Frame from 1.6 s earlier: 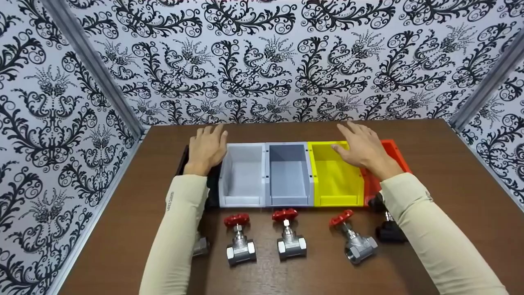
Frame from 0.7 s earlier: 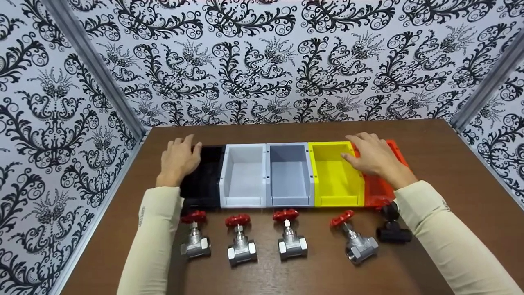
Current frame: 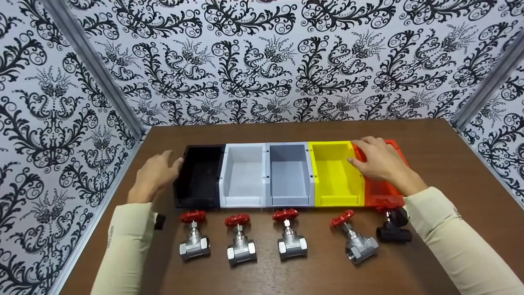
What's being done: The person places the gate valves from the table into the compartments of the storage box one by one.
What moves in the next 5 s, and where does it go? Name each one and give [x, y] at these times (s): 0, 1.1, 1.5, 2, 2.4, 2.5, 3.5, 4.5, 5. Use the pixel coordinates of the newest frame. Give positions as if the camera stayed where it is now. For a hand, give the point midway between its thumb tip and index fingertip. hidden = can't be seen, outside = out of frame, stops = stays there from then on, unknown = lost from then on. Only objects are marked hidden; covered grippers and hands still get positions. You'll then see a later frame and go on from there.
left hand: [178, 156] [183, 176] stops
right hand: [353, 152] [370, 159] [378, 165] [387, 180] [394, 195] [394, 197] [401, 213] [402, 215] [395, 217]

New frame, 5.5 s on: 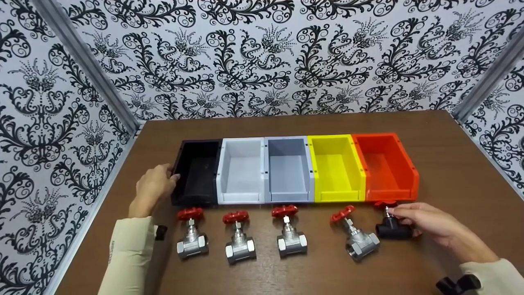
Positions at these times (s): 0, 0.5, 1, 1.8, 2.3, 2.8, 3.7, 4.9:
black valve with red handwheel: [392, 224] [393, 224] [393, 225] [396, 224] [396, 222] [399, 216] [399, 201] [393, 184]
right hand: [389, 217] [388, 217] [387, 218] [389, 217] [389, 214] [391, 209] [392, 193] [387, 176]

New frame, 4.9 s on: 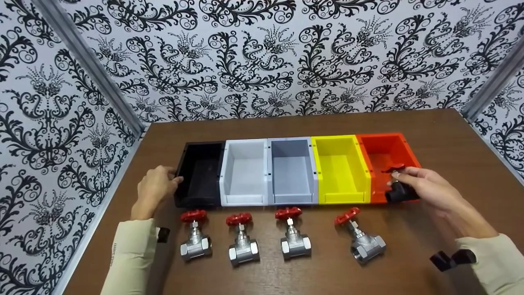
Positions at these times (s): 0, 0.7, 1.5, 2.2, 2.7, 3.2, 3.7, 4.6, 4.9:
black valve with red handwheel: [399, 186] [396, 179] [387, 171] [383, 168] stops
right hand: [392, 178] [390, 169] [381, 163] stops

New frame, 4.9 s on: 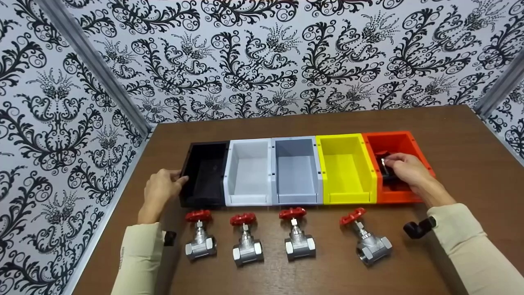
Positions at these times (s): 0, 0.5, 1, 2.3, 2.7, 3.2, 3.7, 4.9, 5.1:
right hand: [387, 162] [386, 162] [385, 161] [385, 162] [385, 166] [382, 173] [383, 184] [378, 204] [377, 206]

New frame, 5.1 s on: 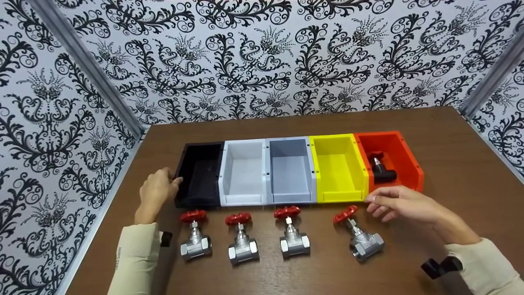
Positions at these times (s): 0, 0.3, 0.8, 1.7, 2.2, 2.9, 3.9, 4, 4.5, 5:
silver valve with red handwheel: [359, 235] [359, 235] [359, 235] [359, 235] [359, 235] [359, 236] [359, 235] [358, 235] [358, 230] [359, 224]
right hand: [369, 204] [367, 207] [365, 210] [359, 222] [356, 226] [351, 230] [350, 229] [350, 229] [349, 222] [349, 217]

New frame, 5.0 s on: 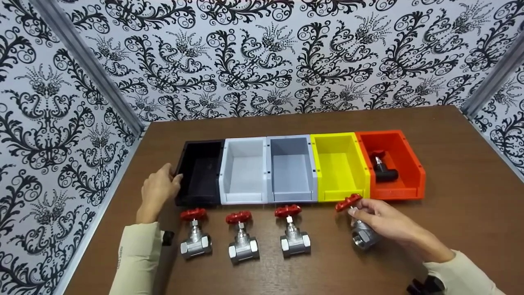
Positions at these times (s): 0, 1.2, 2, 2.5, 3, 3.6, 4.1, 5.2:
silver valve with red handwheel: [360, 224] [357, 215] [354, 205] [350, 196] [349, 188] [347, 180] [343, 173] [339, 169]
right hand: [351, 216] [350, 211] [348, 200] [345, 192] [346, 181] [342, 174] [340, 167] [336, 161]

